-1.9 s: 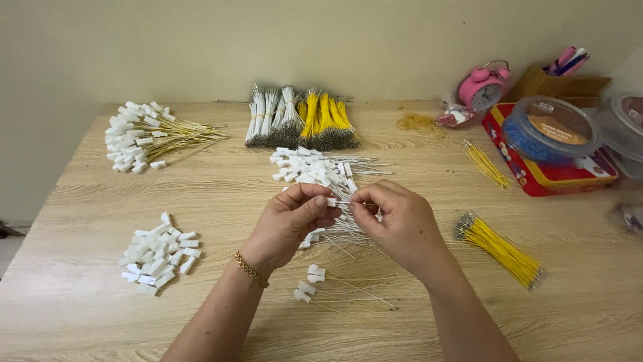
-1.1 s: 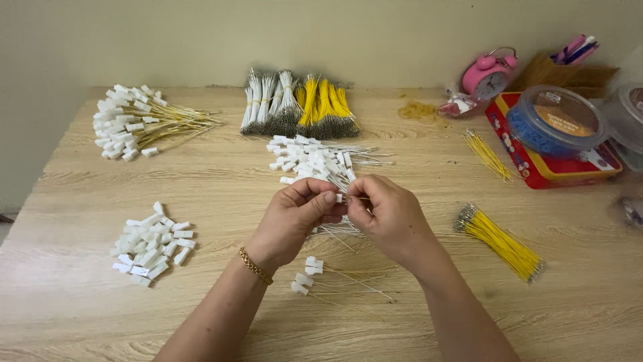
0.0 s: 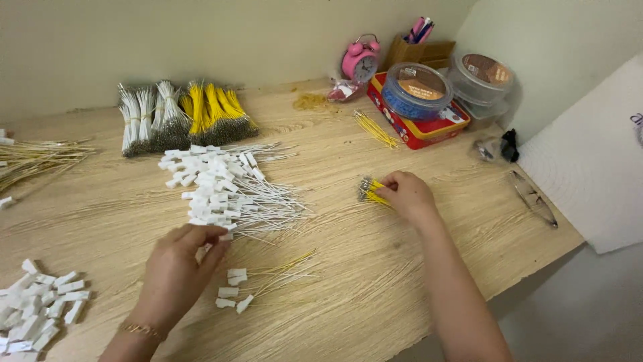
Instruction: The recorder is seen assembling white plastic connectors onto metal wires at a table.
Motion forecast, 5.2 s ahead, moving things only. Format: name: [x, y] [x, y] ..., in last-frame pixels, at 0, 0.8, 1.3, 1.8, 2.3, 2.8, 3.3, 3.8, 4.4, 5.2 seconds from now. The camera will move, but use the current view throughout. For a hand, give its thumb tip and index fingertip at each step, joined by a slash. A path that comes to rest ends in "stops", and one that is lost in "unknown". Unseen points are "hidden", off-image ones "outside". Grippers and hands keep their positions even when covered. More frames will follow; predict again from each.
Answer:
small bunch of yellow wires: [378, 186] [427, 140] [436, 186] [444, 188] [464, 184] [308, 220] [282, 215] [268, 209] [241, 182] [240, 190]
white connector with wires: hidden hidden hidden hidden hidden hidden hidden [178, 215] [195, 185] [203, 199]
left hand: [226, 249]/[225, 235] [234, 236]/[229, 221] [234, 235]/[230, 223] [427, 232]/[422, 187] [429, 222]/[416, 179] [297, 194]/[310, 178] [195, 234]/[195, 222] [185, 222]/[188, 211] [197, 193]/[191, 178] [201, 197]/[200, 180]
right hand: [379, 192]/[384, 189] [426, 149]/[420, 146] [441, 162]/[435, 161] [460, 162]/[453, 163] [467, 168]/[458, 167] [322, 224]/[310, 223] [268, 228]/[266, 226] [254, 219]/[250, 221] [219, 196]/[225, 194] [225, 200]/[228, 199]

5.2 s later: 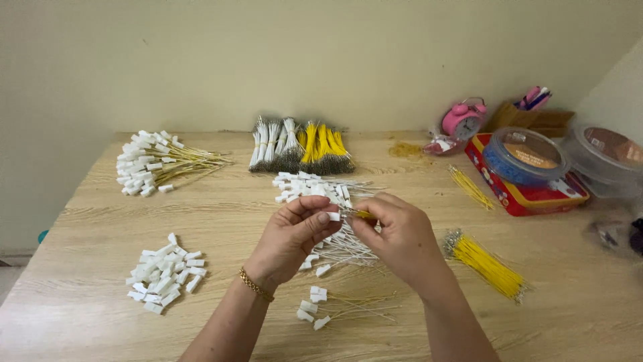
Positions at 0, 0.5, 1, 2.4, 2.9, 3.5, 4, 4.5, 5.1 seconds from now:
small bunch of yellow wires: [364, 215] [358, 216] [351, 219] [366, 249] [359, 252] [356, 253] [350, 254] [342, 261] [345, 264]
white connector with wires: [334, 216] [333, 218] [334, 231] [318, 294] stops
white connector with wires: hidden hidden hidden [328, 243] [329, 250] [328, 251] [325, 252] [319, 263] [324, 267]
pile of loose white connectors: [166, 274] [166, 274] [166, 274] [166, 274] [166, 274] [166, 274] [166, 274] [166, 274] [199, 240]
left hand: [325, 214]/[325, 200] [323, 215]/[323, 207] [327, 229]/[325, 223] [321, 245]/[325, 233] [325, 255]/[329, 239] [326, 254]/[329, 239] [326, 256]/[328, 243] [278, 266]/[256, 216] [226, 259]/[186, 209]
right hand: [351, 221]/[352, 221] [347, 224]/[346, 220] [356, 226]/[347, 224] [348, 256]/[348, 250] [346, 260]/[343, 254] [351, 258]/[349, 253] [345, 258]/[343, 255] [340, 269]/[334, 263] [343, 271]/[340, 266]

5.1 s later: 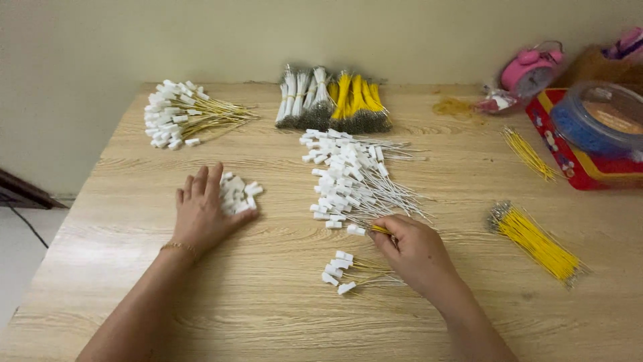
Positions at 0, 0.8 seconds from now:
small bunch of yellow wires: [379, 229] [384, 247]
white connector with wires: [356, 230] [361, 252]
pile of loose white connectors: [231, 194] [272, 166]
left hand: [257, 214]/[218, 163] [314, 202]/[318, 199]
right hand: [377, 237]/[373, 231] [385, 257]/[378, 255]

